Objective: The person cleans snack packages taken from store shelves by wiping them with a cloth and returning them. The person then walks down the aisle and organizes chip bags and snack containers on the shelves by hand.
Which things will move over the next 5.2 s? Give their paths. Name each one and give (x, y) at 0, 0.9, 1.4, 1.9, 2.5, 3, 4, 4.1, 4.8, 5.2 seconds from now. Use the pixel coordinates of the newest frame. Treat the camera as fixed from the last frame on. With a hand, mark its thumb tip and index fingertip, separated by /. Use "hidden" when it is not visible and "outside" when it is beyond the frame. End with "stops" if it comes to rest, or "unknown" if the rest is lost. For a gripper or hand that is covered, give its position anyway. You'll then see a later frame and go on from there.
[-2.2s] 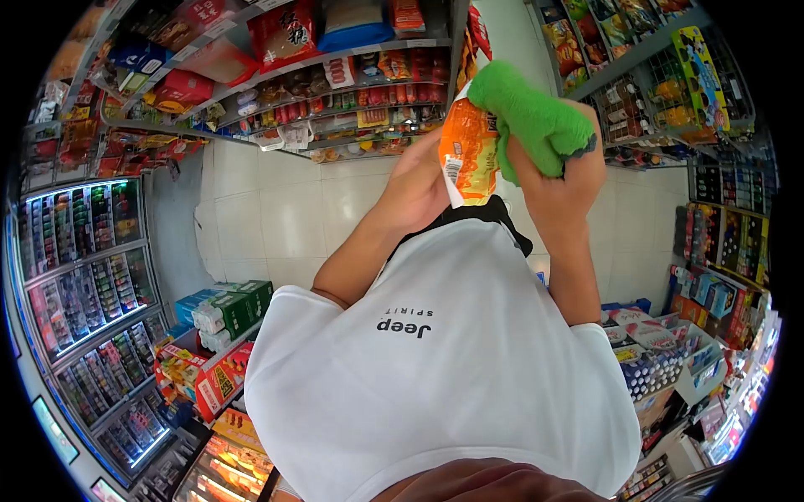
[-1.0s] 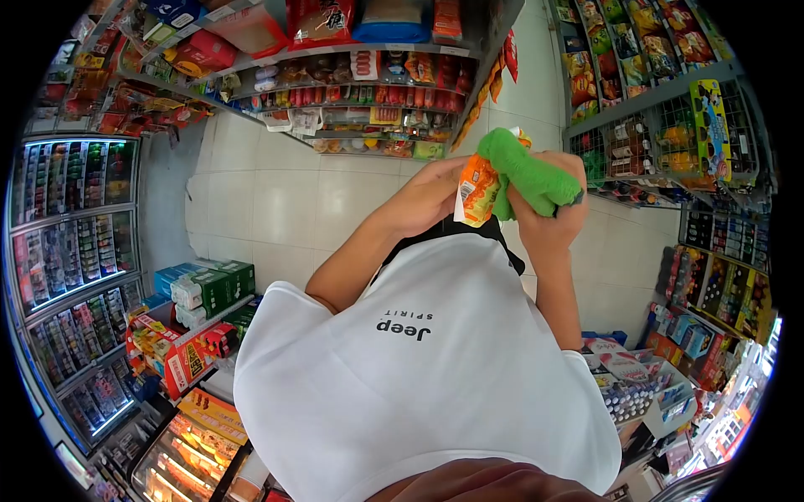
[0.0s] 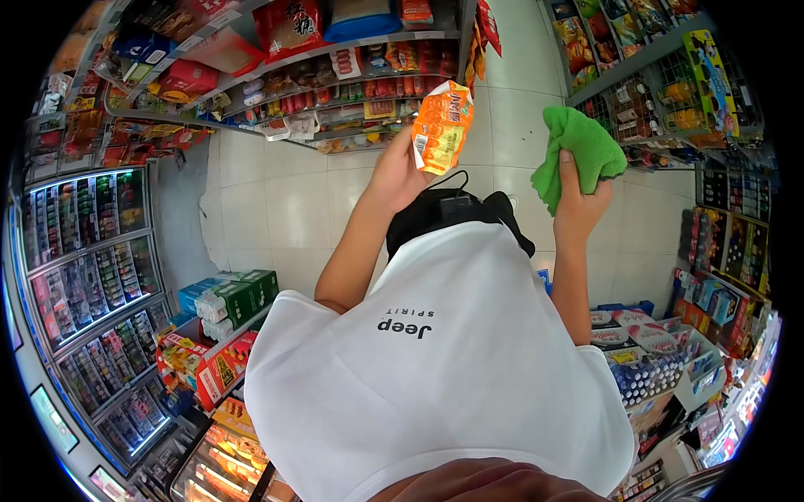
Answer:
green cleaning cloth: (575, 151) (565, 192) (570, 202) (565, 195) (563, 201) (559, 200) (554, 201) (553, 204) (544, 278) (544, 271)
orange snack packet: (442, 127) (400, 52) hidden hidden hidden hidden hidden hidden hidden hidden
left hand: (414, 124)/(446, 120) (403, 49)/(393, 55) (417, 48)/(405, 45) (414, 51)/(404, 47) (415, 49)/(401, 42) (402, 50)/(391, 43) (379, 100)/(375, 92) (377, 95)/(374, 88) (374, 65)/(369, 46) (378, 70)/(372, 49)
right hand: (564, 152)/(575, 142) (560, 188)/(567, 183) (565, 198)/(573, 194) (559, 196)/(566, 192) (558, 202)/(566, 197) (556, 202)/(564, 195) (549, 199)/(558, 196) (550, 204)/(557, 202) (537, 278)/(543, 278) (537, 273)/(544, 274)

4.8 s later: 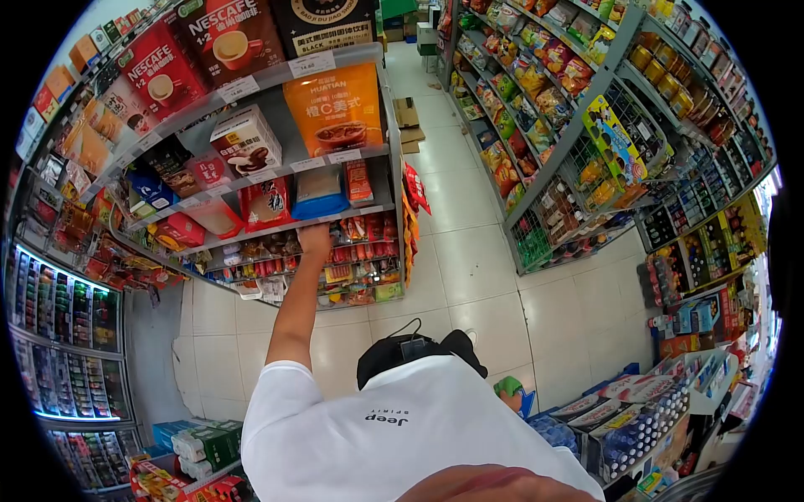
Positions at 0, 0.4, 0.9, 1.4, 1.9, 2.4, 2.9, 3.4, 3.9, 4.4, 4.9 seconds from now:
green cleaning cloth: (509, 389) (508, 384) (507, 383) (511, 377) (512, 349) (462, 281) (428, 269) (413, 285) (435, 282) (409, 318) (467, 325)
blue snack packet: hidden hidden hidden (328, 241) (329, 270) (373, 282) (406, 277) (432, 266) (410, 280) (398, 284) (325, 251)
left hand: (331, 236)/(326, 220) (334, 240)/(328, 222) (326, 234)/(322, 228) (317, 254)/(317, 247) (327, 286)/(309, 273) (359, 288)/(359, 280) (410, 286)/(408, 272) (404, 284)/(404, 276) (414, 294)/(410, 278) (388, 296)/(384, 271) (315, 260)/(316, 258)
right hand: (501, 391)/(508, 389) (501, 387)/(508, 386) (501, 386)/(509, 385) (505, 379)/(513, 377) (508, 349)/(514, 346) (457, 286)/(463, 277) (428, 283)/(428, 262) (421, 301)/(417, 284) (430, 295)/(434, 279) (422, 328)/(411, 312) (471, 333)/(473, 320)

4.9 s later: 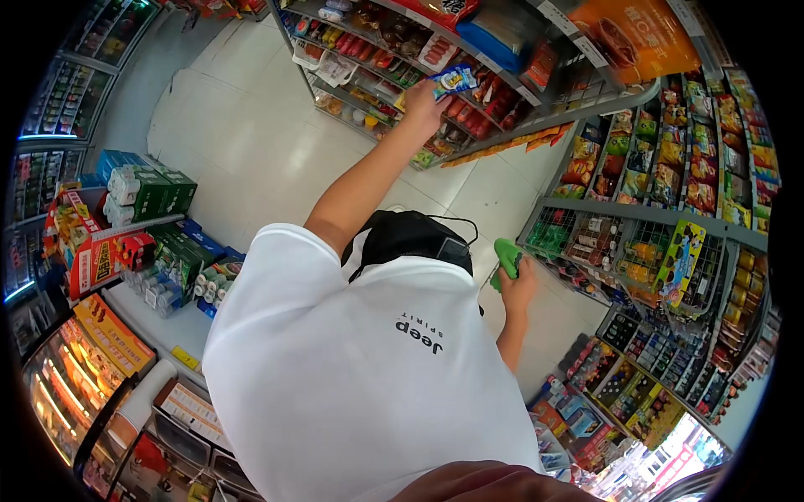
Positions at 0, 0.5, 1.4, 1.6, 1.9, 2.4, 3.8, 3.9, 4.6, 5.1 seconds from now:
green cleaning cloth: (506, 260) (499, 276) (500, 276) (498, 276) (497, 277) stops
blue snack packet: (452, 83) (469, 66) hidden hidden hidden hidden hidden hidden hidden hidden
left hand: (437, 81)/(435, 80) (469, 71)/(467, 63) (467, 59)/(472, 54) (469, 67)/(476, 63) (460, 76)/(468, 72) (461, 76)/(466, 68) (460, 77)/(476, 63) (458, 80)/(472, 66) (454, 93)/(457, 82) (448, 61)/(433, 40)
right hand: (504, 269)/(514, 261) (497, 283)/(505, 278) (495, 284)/(503, 279) (494, 285)/(502, 280) (493, 285)/(501, 281) (492, 284)/(499, 281) (488, 284)/(495, 282) (487, 284)/(494, 282) (488, 280)/(496, 277) (485, 288)/(492, 285)

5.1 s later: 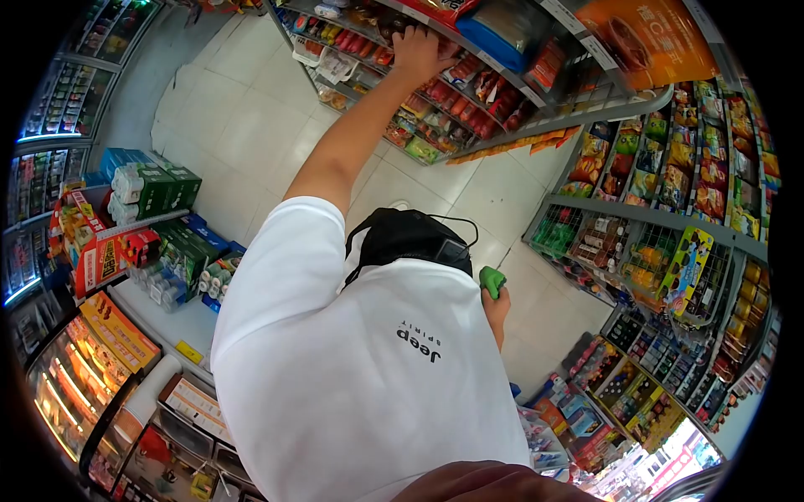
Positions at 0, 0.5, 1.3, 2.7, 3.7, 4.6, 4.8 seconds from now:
green cleaning cloth: (492, 280) (484, 289) (476, 308) (389, 259) (372, 268) (443, 208) (436, 184)
left hand: (449, 59)/(433, 37) (450, 62)/(435, 32) (385, 212)/(384, 212) (235, 196)/(236, 199) (278, 3)/outside outside outside
right hand: (485, 291)/(493, 288) (478, 298)/(486, 297) (468, 314)/(473, 312) (377, 263)/(390, 263) (360, 272)/(371, 274) (431, 213)/(439, 215) (426, 187)/(433, 187)

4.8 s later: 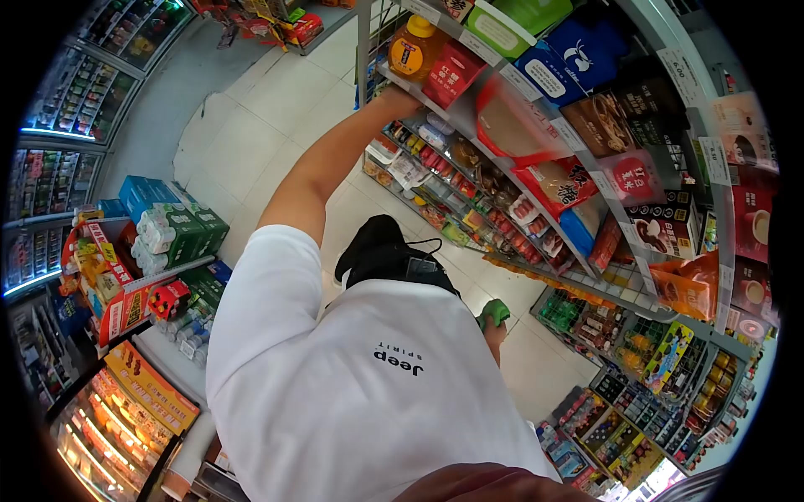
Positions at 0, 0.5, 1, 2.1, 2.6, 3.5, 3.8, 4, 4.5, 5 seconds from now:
green cleaning cloth: (495, 312) (475, 314) (457, 290) (432, 262) (422, 271) (358, 200) (358, 202) (411, 237) (423, 309) (415, 342)
green packet with orange circle: hidden (411, 115) (392, 143) (372, 198) (362, 194) (393, 205) (395, 201) (376, 197) (383, 164) (408, 115)
left hand: (419, 105)/(423, 96) (406, 122)/(416, 103) (378, 130)/(392, 136) (346, 171)/(387, 195) (339, 194)/(369, 190) (359, 169)/(392, 192) (357, 165)/(393, 191) (356, 161)/(393, 190) (368, 159)/(388, 157) (404, 118)/(406, 102)
right hand: (488, 315)/(491, 312) (469, 316)/(472, 314) (455, 288)/(462, 286) (421, 256)/(443, 255) (408, 267)/(436, 266) (344, 226)/(360, 201) (345, 228)/(362, 202) (398, 245)/(422, 240) (417, 313)/(431, 315) (409, 344)/(421, 348)

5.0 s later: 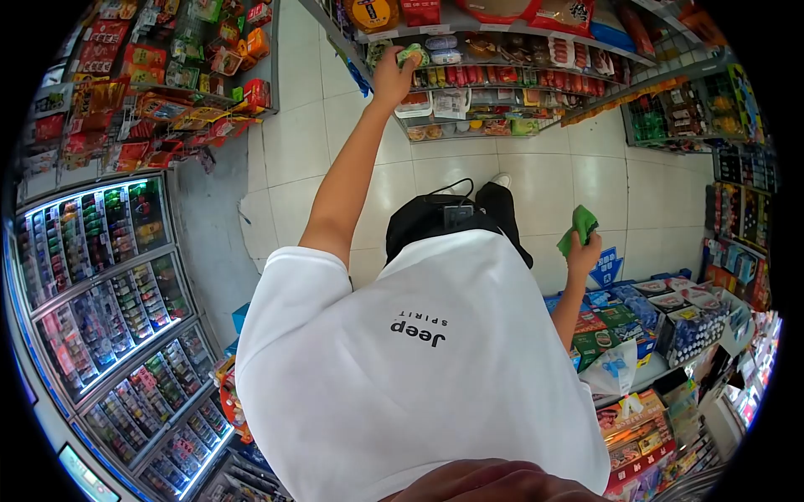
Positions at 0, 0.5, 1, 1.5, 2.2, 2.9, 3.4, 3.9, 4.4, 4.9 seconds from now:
green cleaning cloth: (578, 228) (572, 236) (569, 234) (564, 239) (544, 269) (534, 285) (527, 297) (530, 291) stops
left hand: (414, 59)/(400, 48) (415, 47)/(403, 42) (413, 52)/(409, 37) (420, 103)/(420, 93) (372, 189)/(369, 189) (423, 103)/(418, 80) (417, 102)/(414, 78) (423, 118)/(416, 94) (419, 125)/(416, 105) (421, 128)/(417, 109)
right hand: (575, 233)/(586, 230) (569, 240)/(581, 237) (566, 238)/(577, 234) (561, 242)/(572, 238) (535, 274)/(540, 277) (522, 304)/(526, 307) (523, 302)/(526, 303) (526, 294)/(529, 294) stops

